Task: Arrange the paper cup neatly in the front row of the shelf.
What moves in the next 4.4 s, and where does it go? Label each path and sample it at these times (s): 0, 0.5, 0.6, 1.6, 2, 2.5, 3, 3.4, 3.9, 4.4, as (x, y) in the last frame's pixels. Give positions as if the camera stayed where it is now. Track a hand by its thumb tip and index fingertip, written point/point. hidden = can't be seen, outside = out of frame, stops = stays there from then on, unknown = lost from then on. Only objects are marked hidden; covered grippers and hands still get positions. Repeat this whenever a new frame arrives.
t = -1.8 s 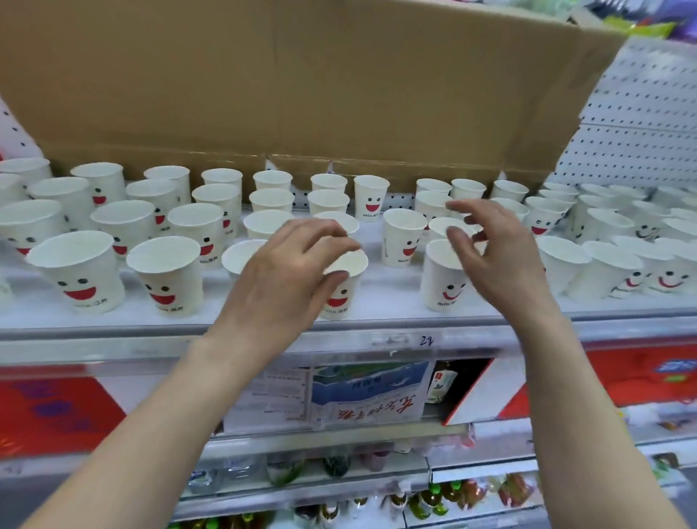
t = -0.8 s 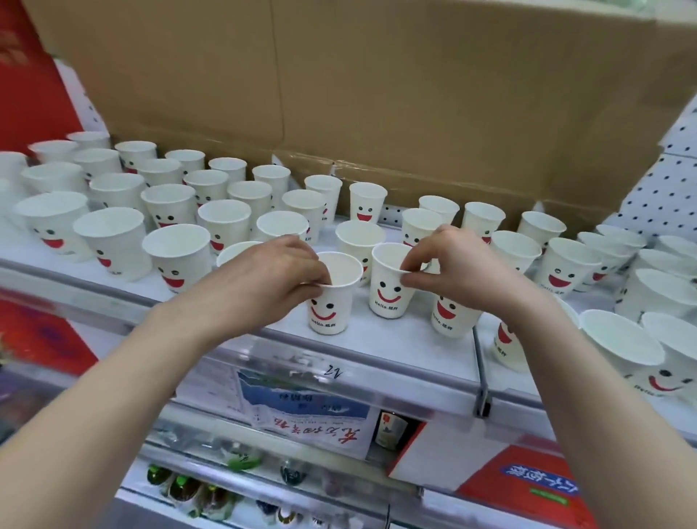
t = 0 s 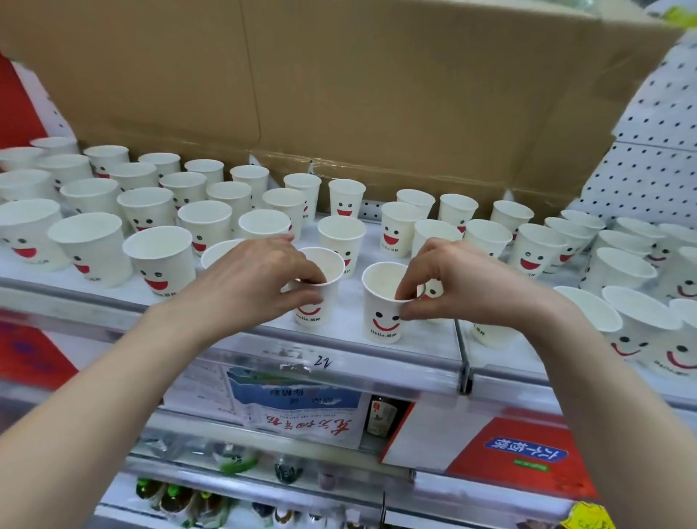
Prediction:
white smiley paper cup: (341, 242) (344, 246) (344, 247) (339, 210) stops
white smiley paper cup: (436, 238) (433, 243) (433, 241) (342, 228) (330, 235) (342, 241) (340, 240) (335, 241) (329, 250) (329, 250)
white smiley paper cup: (400, 228) (400, 228) (400, 228) (400, 228) (394, 226) (388, 224) (389, 253) (392, 255) (389, 265) (389, 265)
left hand: (322, 293)/(324, 284) (351, 226)/(350, 221) (353, 237)/(350, 232) (301, 198)/(305, 198) (295, 216)/(309, 209) (324, 241)/(331, 239) (323, 244)/(327, 241) (331, 225)/(333, 224) (326, 182)/(344, 183) (332, 188)/(342, 188)
right hand: (395, 314)/(394, 304) (425, 224)/(439, 225) (422, 229)/(437, 230) (350, 219)/(354, 219) (329, 229)/(330, 234) (390, 224)/(392, 217) (407, 246)/(398, 244) (416, 229)/(395, 226) (423, 197)/(410, 190) (424, 205)/(423, 206)

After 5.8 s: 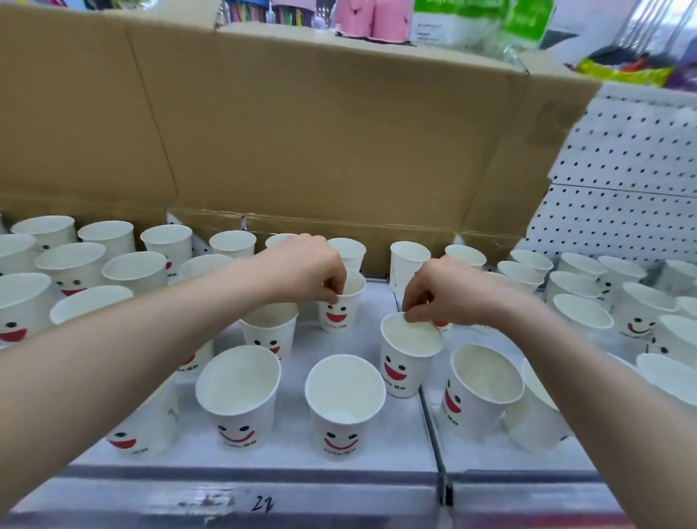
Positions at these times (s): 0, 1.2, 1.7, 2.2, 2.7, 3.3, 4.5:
white smiley paper cup: (269, 329) (276, 318) (273, 317) (249, 317) stops
white smiley paper cup: (341, 301) (345, 283) stops
white smiley paper cup: (408, 353) (339, 328) (332, 332) (361, 334) stops
white smiley paper cup: (479, 390) (479, 390) (479, 390) (465, 381) (412, 380) (415, 394) (438, 405)
white smiley paper cup: (537, 409) (537, 409) (537, 409) (537, 409) (530, 396) (471, 364) (444, 334)
left hand: (336, 295)/(336, 291) (257, 335)/(265, 331) (248, 334)/(271, 317) (487, 402)/(506, 365) (466, 414)/(472, 399) (456, 433)/(457, 418) (473, 393)/(471, 362)
right hand: (409, 312)/(404, 314) (358, 342)/(346, 329) (372, 333)/(346, 323) (538, 343)/(526, 343) (562, 413)/(549, 402) (501, 365)/(489, 357) (497, 288)/(472, 281)

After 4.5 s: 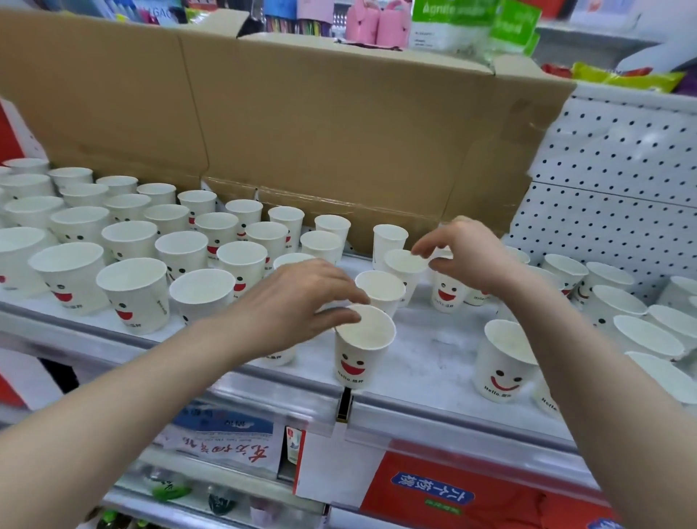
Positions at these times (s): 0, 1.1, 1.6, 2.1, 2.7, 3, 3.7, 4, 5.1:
white smiley paper cup: (380, 291) (380, 291) (380, 291) (380, 291) (380, 291) (380, 291) (364, 287) (371, 293) (371, 293)
white smiley paper cup: (404, 273) (381, 247) (383, 257) (360, 263) (375, 264) (373, 259) stops
white smiley paper cup: (506, 360) (506, 360) (506, 360) (506, 360) (506, 360) (506, 360) (506, 360) (506, 360) (442, 363)
white smiley paper cup: (548, 399) (548, 399) (548, 399) (548, 399) (548, 399) (548, 399) hidden hidden (485, 347)
left hand: (360, 316)/(371, 298) (354, 259)/(371, 255) (363, 254)/(383, 247) (347, 245)/(349, 245) (358, 258)/(362, 257) (353, 250)/(363, 244) (354, 352)/(358, 342) (356, 348)/(369, 325) (464, 380)/(461, 375)
right hand: (434, 259)/(413, 250) (407, 238)/(395, 235) (407, 238)/(398, 235) (403, 235)/(400, 240) (407, 234)/(387, 230) (405, 235)/(395, 238) (383, 306)/(379, 296) (415, 294)/(397, 268) (495, 350)/(499, 349)

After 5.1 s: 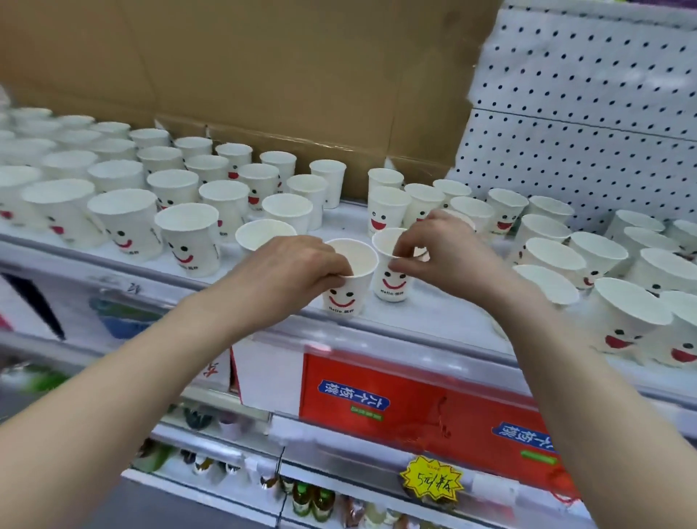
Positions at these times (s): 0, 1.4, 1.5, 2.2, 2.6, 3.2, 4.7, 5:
white smiley paper cup: (393, 264) (365, 230) (367, 232) (355, 234) (353, 235) (353, 235) (351, 223) (352, 222)
white smiley paper cup: (388, 209) (382, 198) (374, 195) (366, 184) (370, 194) (364, 193) (358, 176) (355, 186)
left hand: (342, 278)/(346, 277) (341, 216)/(358, 211) (341, 220)/(360, 214) (322, 189)/(354, 198) (348, 189)/(366, 187) (340, 192)/(346, 192) (354, 213)/(353, 218) (348, 227)/(349, 225)
right hand: (388, 259)/(394, 259) (401, 209)/(390, 204) (395, 207)/(385, 205) (403, 169)/(390, 169) (378, 181)/(377, 180) (405, 161)/(402, 165) (393, 173)/(383, 172) (382, 201)/(372, 198)

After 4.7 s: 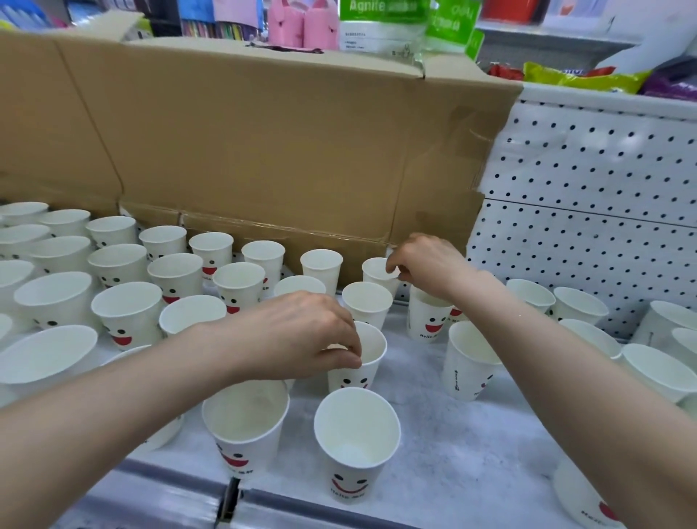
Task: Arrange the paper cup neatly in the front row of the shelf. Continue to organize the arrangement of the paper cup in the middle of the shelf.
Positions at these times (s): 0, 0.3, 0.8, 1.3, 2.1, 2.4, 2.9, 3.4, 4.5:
white smiley paper cup: (356, 441) (356, 441) (356, 441) (356, 441) (356, 441) (356, 441) (356, 441) (356, 441) (349, 426)
white smiley paper cup: (358, 356) (359, 355) (361, 358) (361, 359) (372, 371) stops
white smiley paper cup: (429, 314) (429, 314) (429, 307) (417, 335) (443, 350) stops
white smiley paper cup: (472, 360) (472, 360) (472, 360) (472, 360) (474, 366) (468, 425) (424, 446) (448, 463) (442, 451)
white smiley paper cup: (588, 496) (588, 496) (588, 496) (588, 496) (617, 488) (583, 467) (485, 421) (442, 381) (484, 409)
left hand: (365, 358)/(362, 354) (357, 373)/(357, 364) (363, 360)/(368, 351) (365, 364)/(373, 352) (479, 373)/(485, 365) (481, 445)/(485, 439) (386, 480)/(448, 455) (482, 523)/(468, 504) (365, 460)/(361, 445)
right hand: (399, 271)/(387, 268) (391, 311)/(378, 306) (442, 296)/(435, 292) (420, 329)/(421, 328) (605, 486)/(615, 471) (600, 483)/(602, 477) (514, 437)/(496, 404) (467, 403)/(469, 395) (484, 502)/(484, 476)

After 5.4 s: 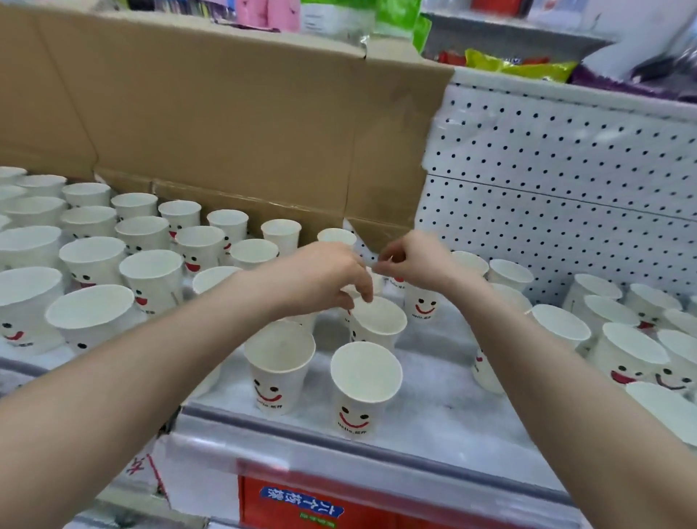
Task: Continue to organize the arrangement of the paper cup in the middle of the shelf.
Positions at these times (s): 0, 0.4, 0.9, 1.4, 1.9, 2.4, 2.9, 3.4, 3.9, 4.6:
white smiley paper cup: hidden hidden hidden (405, 258) (383, 251) stops
white smiley paper cup: (489, 369) (489, 369) (489, 369) (489, 369) (489, 369) (489, 369) (489, 369) (500, 355) (454, 398) (476, 416)
left hand: (355, 306)/(373, 297) (348, 311)/(359, 309) (340, 313)/(357, 305) (351, 274)/(369, 264) (360, 274)/(376, 269) (346, 295)/(367, 289) (357, 327)/(371, 324) (411, 320)/(431, 309) (452, 403)/(484, 370) (483, 418)/(477, 410)
right hand: (374, 266)/(380, 271) (390, 267)/(385, 269) (394, 255)/(383, 261) (412, 246)/(416, 254) (388, 254)/(382, 254) (417, 276)/(382, 273) (400, 296)/(387, 281) (478, 334)/(496, 333) (485, 404)/(471, 394) (563, 448)/(546, 373)

